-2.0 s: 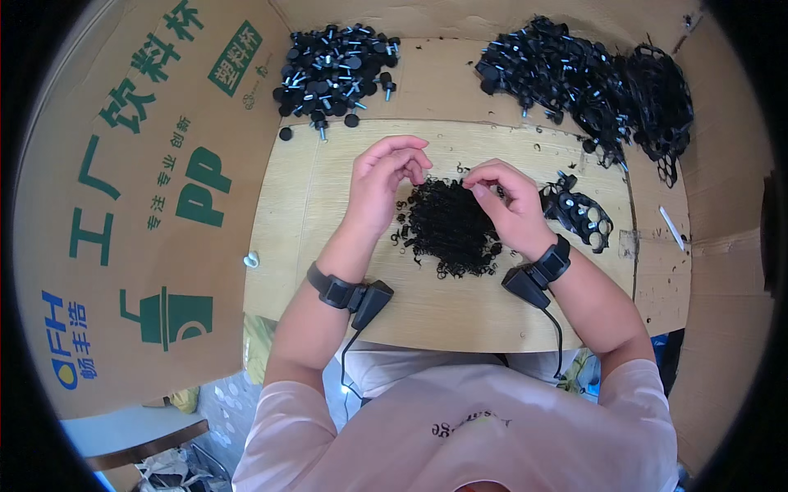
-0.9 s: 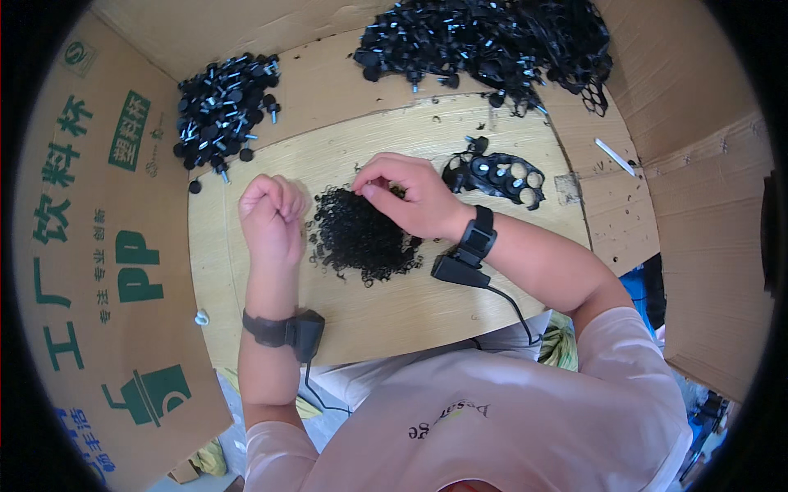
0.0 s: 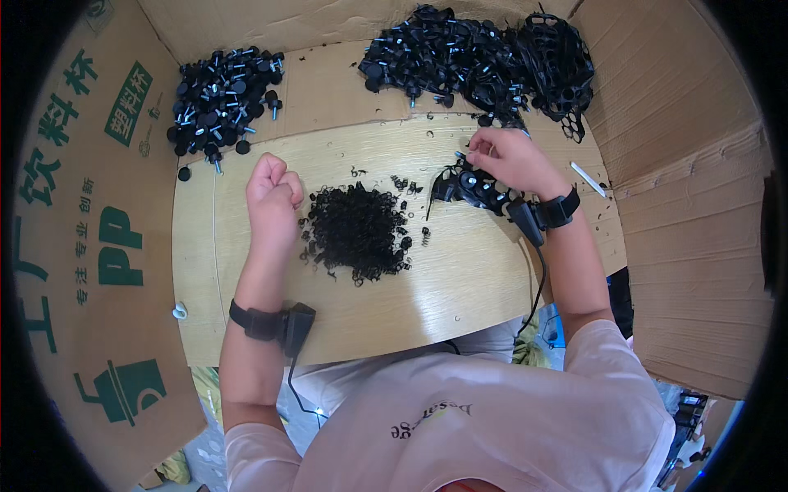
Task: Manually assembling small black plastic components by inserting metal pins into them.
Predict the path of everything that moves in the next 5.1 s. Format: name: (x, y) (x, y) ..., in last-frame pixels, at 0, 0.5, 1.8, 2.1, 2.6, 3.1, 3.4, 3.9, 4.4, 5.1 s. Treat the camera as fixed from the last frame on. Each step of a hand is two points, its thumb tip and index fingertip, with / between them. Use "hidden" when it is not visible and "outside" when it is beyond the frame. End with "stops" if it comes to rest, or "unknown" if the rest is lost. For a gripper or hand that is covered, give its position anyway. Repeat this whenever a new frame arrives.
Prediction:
black knob with metal pin: (467, 159) (474, 147) (418, 154) (385, 178) (398, 158) (391, 168) (402, 153) (338, 156) (333, 125) (365, 161)
pile of black plastic trimmings: (356, 231) (356, 231) (356, 231) (356, 231) (356, 231) (356, 231) (356, 231) (372, 231) (367, 238) (367, 238)
left hand: (291, 191)/(280, 180) (295, 197)/(286, 197) (302, 196)/(298, 200) (302, 196)/(295, 202) (291, 168)/(295, 205) (295, 158)/(306, 183) (282, 148)/(306, 150) (351, 194)/(330, 163) (299, 144)/(300, 133) (267, 199)/(283, 189)
right hand: (474, 157)/(480, 151) (476, 159)/(483, 148) (417, 167)/(417, 135) (382, 193)/(399, 177) (391, 172)/(414, 165) (395, 170)/(408, 171) (401, 158)/(416, 161) (341, 164)/(354, 160) (335, 125)/(345, 123) (372, 158)/(376, 159)

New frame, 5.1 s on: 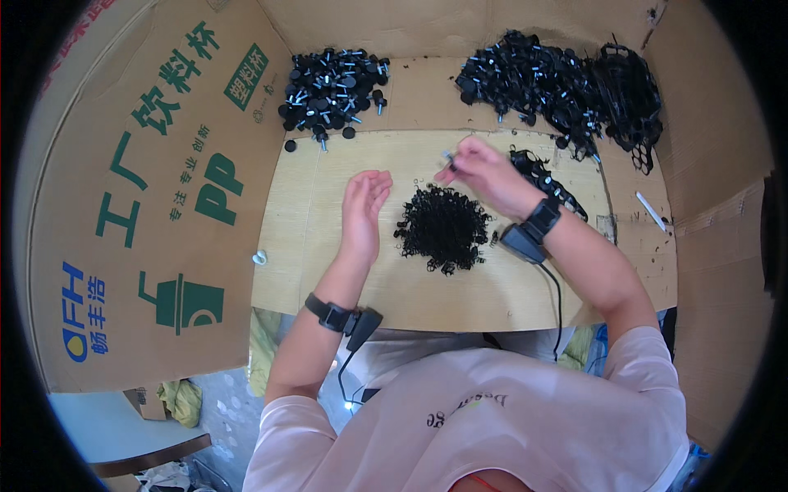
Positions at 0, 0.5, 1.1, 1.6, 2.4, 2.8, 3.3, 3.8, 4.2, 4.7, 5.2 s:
black knob with metal pin: (451, 160) (465, 188) (478, 166) (445, 178) (464, 187) (455, 184) (469, 159) (438, 170) (459, 148) stops
pile of black plastic trimmings: (443, 229) (450, 235) (440, 227) (440, 224) (443, 230) (444, 226) (437, 224) (440, 225) (445, 221) (445, 211) (447, 211)
left hand: (363, 177)/(377, 172) (452, 199)/(442, 175) (404, 219)/(401, 198) (413, 221)/(397, 200) (448, 191)/(456, 184) (441, 189)/(447, 180) (415, 164)/(427, 157) (429, 285)/(432, 191) (466, 275)/(481, 215) (462, 239)/(477, 204) (464, 244)/(480, 202)
right hand: (457, 158)/(460, 160) (465, 192)/(471, 195) (484, 165)/(489, 169) (446, 182)/(454, 185) (458, 197)/(466, 199) (453, 190)/(463, 191) (473, 162)/(480, 164) (443, 172)/(450, 169) (462, 147)/(467, 149) stops

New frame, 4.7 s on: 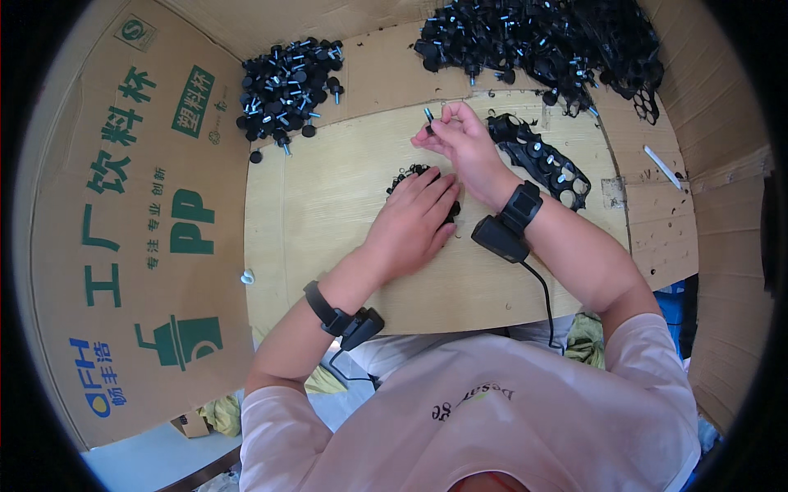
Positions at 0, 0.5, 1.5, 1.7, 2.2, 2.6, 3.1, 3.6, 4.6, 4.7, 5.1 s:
black knob with metal pin: (431, 123) (433, 123) (428, 127) (417, 141) (408, 164) (409, 161) (416, 148) (413, 150) (407, 167) stops
pile of black plastic trimmings: (425, 199) (426, 199) (418, 214) stops
left hand: (448, 227)/(459, 186) (451, 232)/(461, 184) (355, 135)/(362, 146) (367, 146)/(372, 143) (395, 171)/(394, 152) (396, 173)/(394, 155) (390, 175)/(389, 163) (406, 186)/(399, 169) (388, 172)/(394, 162) stops
right hand: (436, 122)/(441, 123) (438, 121)/(442, 122) (424, 139)/(434, 122) (417, 157)/(420, 127) (412, 180)/(405, 149) (415, 178)/(409, 148) (421, 165)/(416, 140) (420, 169)/(417, 149) (416, 179)/(409, 162) stops

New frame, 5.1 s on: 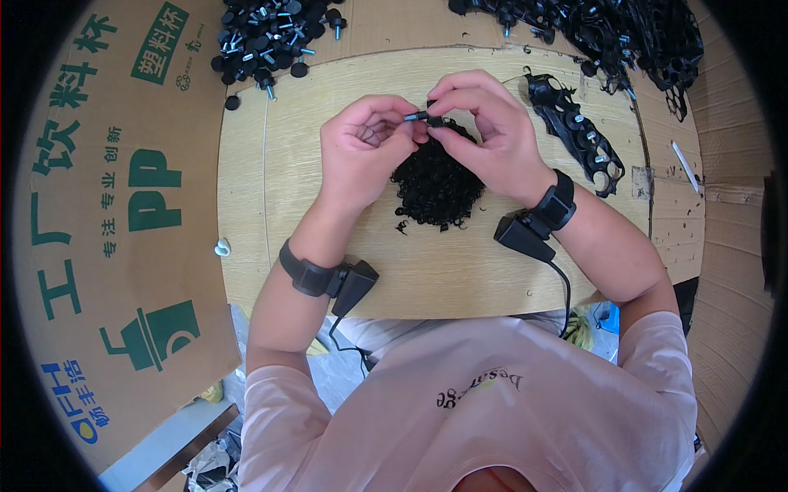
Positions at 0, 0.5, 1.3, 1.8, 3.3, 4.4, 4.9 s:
left hand: (407, 126)/(414, 108) (405, 123)/(413, 109) (416, 129)/(418, 111) (410, 124)/(418, 108) (408, 121)/(419, 109) (414, 113)/(420, 107) (429, 127)/(429, 117)

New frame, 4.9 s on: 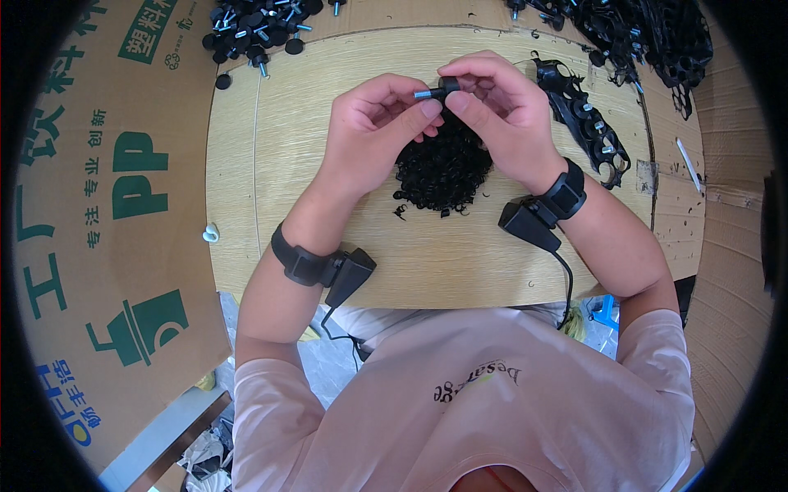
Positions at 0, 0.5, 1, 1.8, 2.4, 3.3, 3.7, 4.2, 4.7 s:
black knob with metal pin: (443, 90) (447, 92) (447, 96) (450, 90) (443, 105) (442, 102) (446, 108) (447, 114) (446, 122)
left hand: (433, 107)/(433, 96) (433, 112)/(434, 95) (422, 100)/(424, 88) (399, 80)/(400, 72) (333, 58)/(344, 56) (424, 93)/(425, 88) (403, 84)/(378, 113) (364, 70)/(371, 84) (438, 114)/(430, 86)
right hand: (450, 103)/(445, 73) (457, 91)/(445, 73) (456, 90)/(443, 78) (453, 101)/(447, 73) (437, 123)/(441, 96) (442, 110)/(433, 90) (434, 128)/(446, 99) (438, 131)/(447, 101) (438, 137)/(445, 108)

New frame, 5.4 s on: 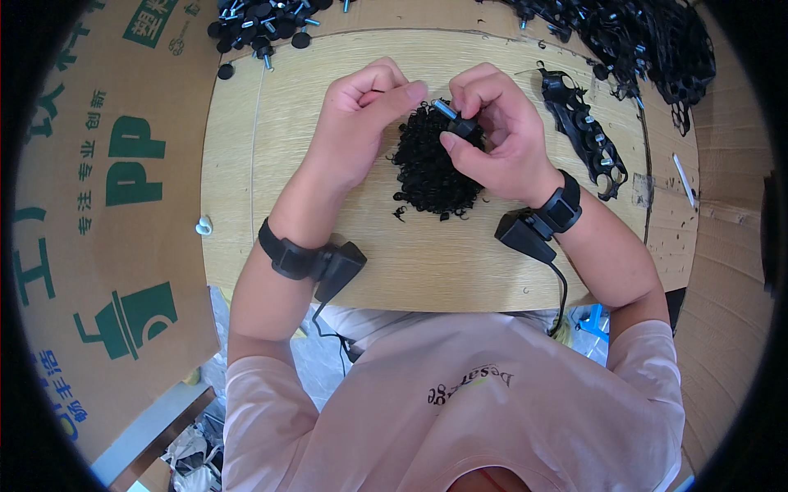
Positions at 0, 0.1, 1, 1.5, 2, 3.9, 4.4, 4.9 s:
black knob with metal pin: (459, 123) (459, 122) (453, 130) (474, 106) (515, 64) (489, 73) (487, 75) (467, 82)
left hand: (424, 97)/(379, 115) (413, 86)/(374, 113) (446, 137)/(409, 139) (415, 118)/(352, 122) (384, 99)/(366, 111) (438, 152)/(434, 154) (439, 147)/(437, 137) (437, 136)/(420, 135)
right hand: (446, 139)/(464, 113) (446, 139)/(464, 111) (448, 141)/(451, 119) (466, 119)/(473, 84) (529, 55)/(506, 48) (495, 58)/(474, 57) (491, 58)/(472, 61) (470, 80)/(462, 72)

